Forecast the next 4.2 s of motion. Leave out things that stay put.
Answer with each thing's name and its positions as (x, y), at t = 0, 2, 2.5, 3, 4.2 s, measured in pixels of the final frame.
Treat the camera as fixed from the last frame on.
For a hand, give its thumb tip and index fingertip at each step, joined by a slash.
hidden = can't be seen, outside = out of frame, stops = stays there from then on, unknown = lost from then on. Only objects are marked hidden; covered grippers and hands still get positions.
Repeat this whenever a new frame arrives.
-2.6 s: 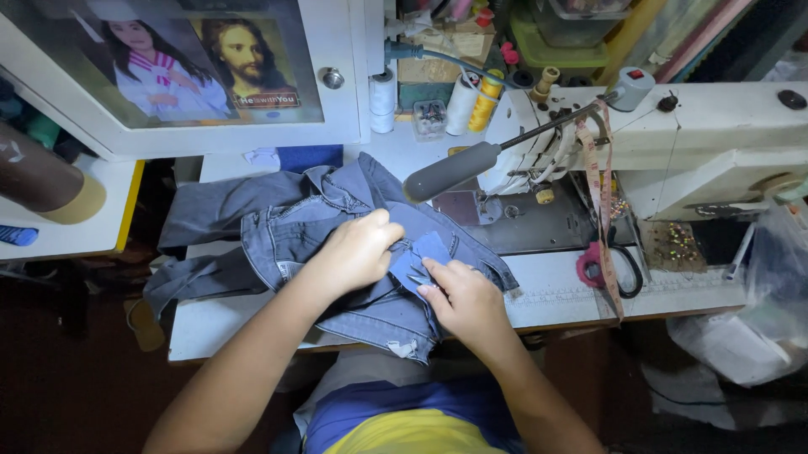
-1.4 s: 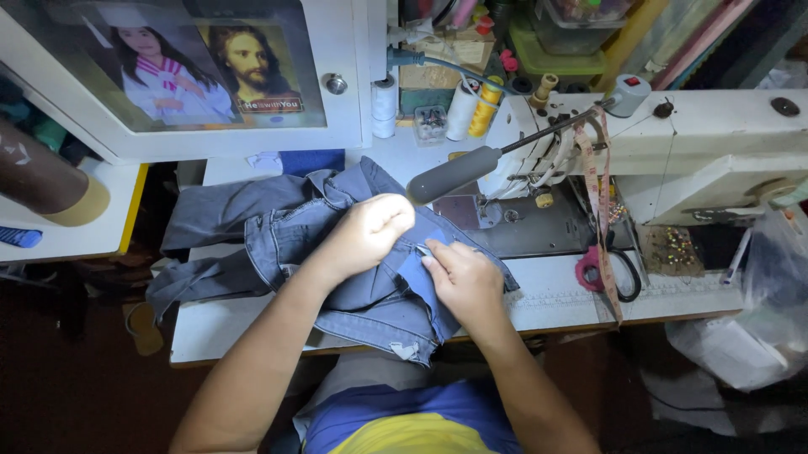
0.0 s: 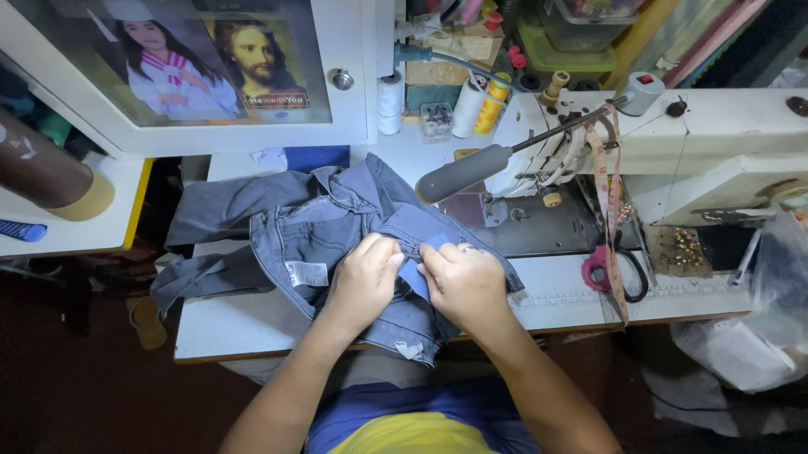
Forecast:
red thread snips: hidden hidden hidden (524, 244) (551, 259)
right hand: (425, 264)/(423, 252) outside (683, 311)/(664, 287) (521, 253)/(529, 238) (514, 298)/(513, 304)

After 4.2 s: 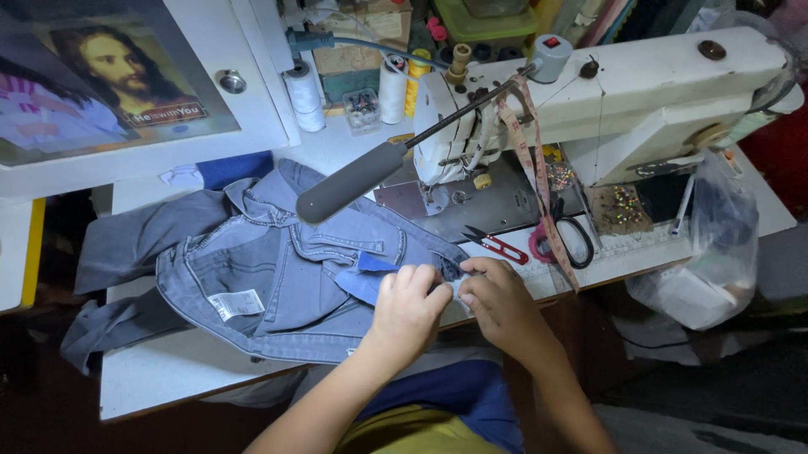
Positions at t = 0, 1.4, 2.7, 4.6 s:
gray jeans with blue insert: (297, 271) (294, 266) (296, 266) outside
red thread snips: (496, 245) (461, 320) hidden (491, 244)
left hand: (442, 292)/(443, 297) (417, 325)/(423, 325) (426, 333)/(424, 291) outside
right hand: (464, 291)/(465, 297) (450, 328)/(432, 300) (679, 262)/(646, 242) (515, 367)/(496, 341)

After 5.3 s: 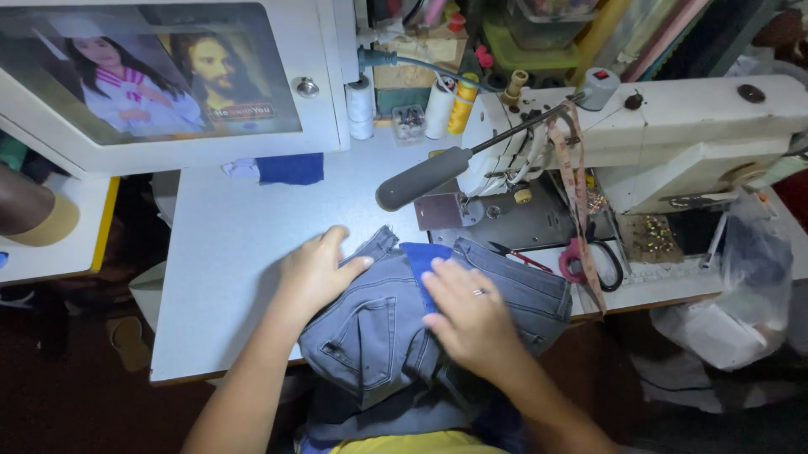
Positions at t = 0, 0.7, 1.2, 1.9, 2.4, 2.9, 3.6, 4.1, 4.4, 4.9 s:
gray jeans with blue insert: (417, 322) (419, 301) (418, 310) (417, 311) (414, 305) (412, 306) stops
left hand: (368, 259)/(348, 238) (389, 276)/(386, 274) (415, 330)/(416, 300) (388, 255)/(394, 244) (380, 262)/(394, 237) (382, 262)/(395, 234) (395, 261)/(397, 231) stops
right hand: (426, 315)/(424, 274) (447, 305)/(438, 296) (436, 300)/(437, 270) (405, 294)/(411, 260) (406, 290)/(400, 267) (407, 268)/(408, 269) (410, 266)/(412, 269) (416, 266)/(419, 270) (407, 269)/(411, 271) (410, 263)/(413, 266)

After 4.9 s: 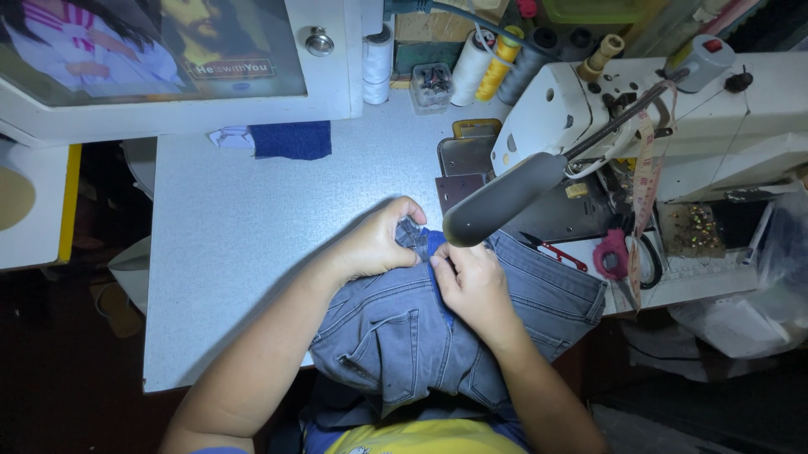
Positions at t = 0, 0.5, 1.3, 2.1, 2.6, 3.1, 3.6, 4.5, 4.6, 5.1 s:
gray jeans with blue insert: (442, 322) (446, 323) (449, 323) (455, 364) (519, 453) (567, 442) (434, 326) (425, 337) stops
red thread snips: (553, 251) (553, 251) (553, 251) (553, 251) (553, 251) (553, 251) (553, 251) (553, 251) (557, 256) (575, 280)
left hand: (418, 261)/(423, 223) (403, 249)/(411, 215) (401, 231)/(411, 233) (319, 369)/(338, 362) outside outside (402, 296)/(392, 260) (417, 401)/(431, 366) (422, 401)/(429, 368) (419, 393)/(423, 363)
right hand: (436, 259)/(439, 262) (471, 247)/(462, 246) (518, 240)/(517, 237) (575, 314)/(575, 307) (718, 407)/(688, 381) outside (503, 268)/(501, 235) (541, 294)/(530, 270) (575, 286)/(565, 258) (580, 299)/(582, 256)

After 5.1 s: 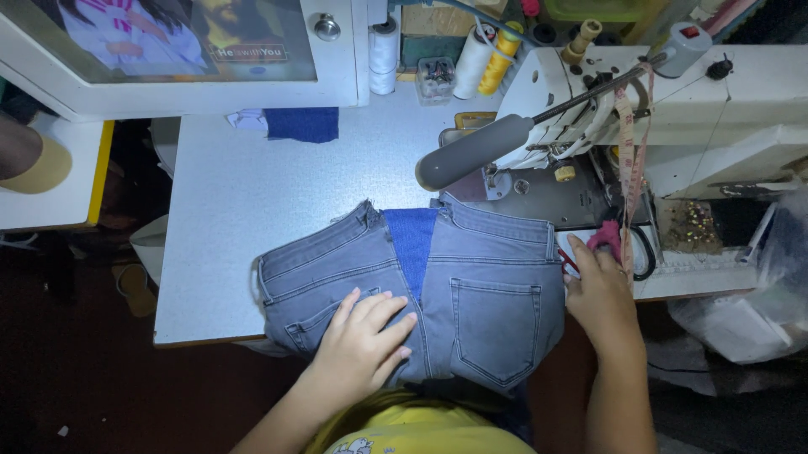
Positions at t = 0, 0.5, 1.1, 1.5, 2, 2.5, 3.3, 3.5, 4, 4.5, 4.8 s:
gray jeans with blue insert: (417, 300) (419, 299) (419, 302) (408, 320) (413, 330) (423, 389) (441, 349) (460, 332) (504, 309) (520, 302) (500, 293)
red thread snips: (567, 261) (591, 237) (577, 244) (577, 244) (577, 244) (577, 244) (577, 244) (577, 244) hidden hidden hidden
left hand: (406, 349)/(411, 322) (385, 245)/(361, 200) (385, 256)/(379, 256) (348, 324)/(379, 312) (403, 368)/(396, 379) outside (432, 261)/(446, 254) (445, 235)/(457, 226) (497, 224)/(468, 194) (453, 229)/(451, 240) (438, 175)/(434, 179)
right hand: (569, 278)/(574, 237) (605, 259)/(610, 232) (473, 257)/(468, 211) (467, 298)/(449, 308) (475, 376)/(443, 368) outside/(476, 431) (530, 329)/(511, 292) (548, 307)/(552, 273) (502, 253)/(493, 230) (501, 244)/(501, 218) (501, 238)/(499, 204)

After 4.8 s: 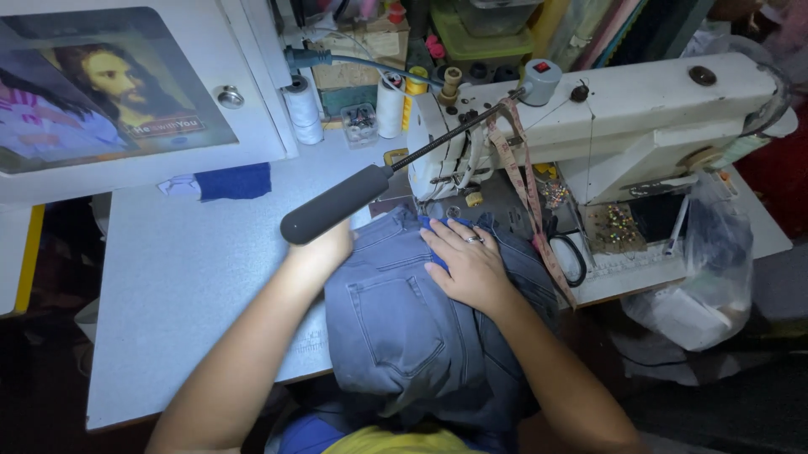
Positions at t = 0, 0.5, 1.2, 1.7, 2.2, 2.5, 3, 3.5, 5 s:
left hand: (359, 217)/(357, 221) (417, 256)/(424, 229) (417, 257)/(419, 227) (419, 251)/(416, 218) (419, 245)/(416, 214) (414, 248)/(424, 235) (412, 251)/(424, 230) (413, 250)/(421, 234) (405, 255)/(431, 240)
right hand: (430, 267)/(424, 235) (443, 224)/(437, 202) (445, 237)/(430, 220) (449, 228)/(439, 210) (444, 240)/(432, 225) (438, 233)/(428, 218) (672, 177)/(669, 159) (800, 65)/(788, 64) (768, 121)/(759, 114)

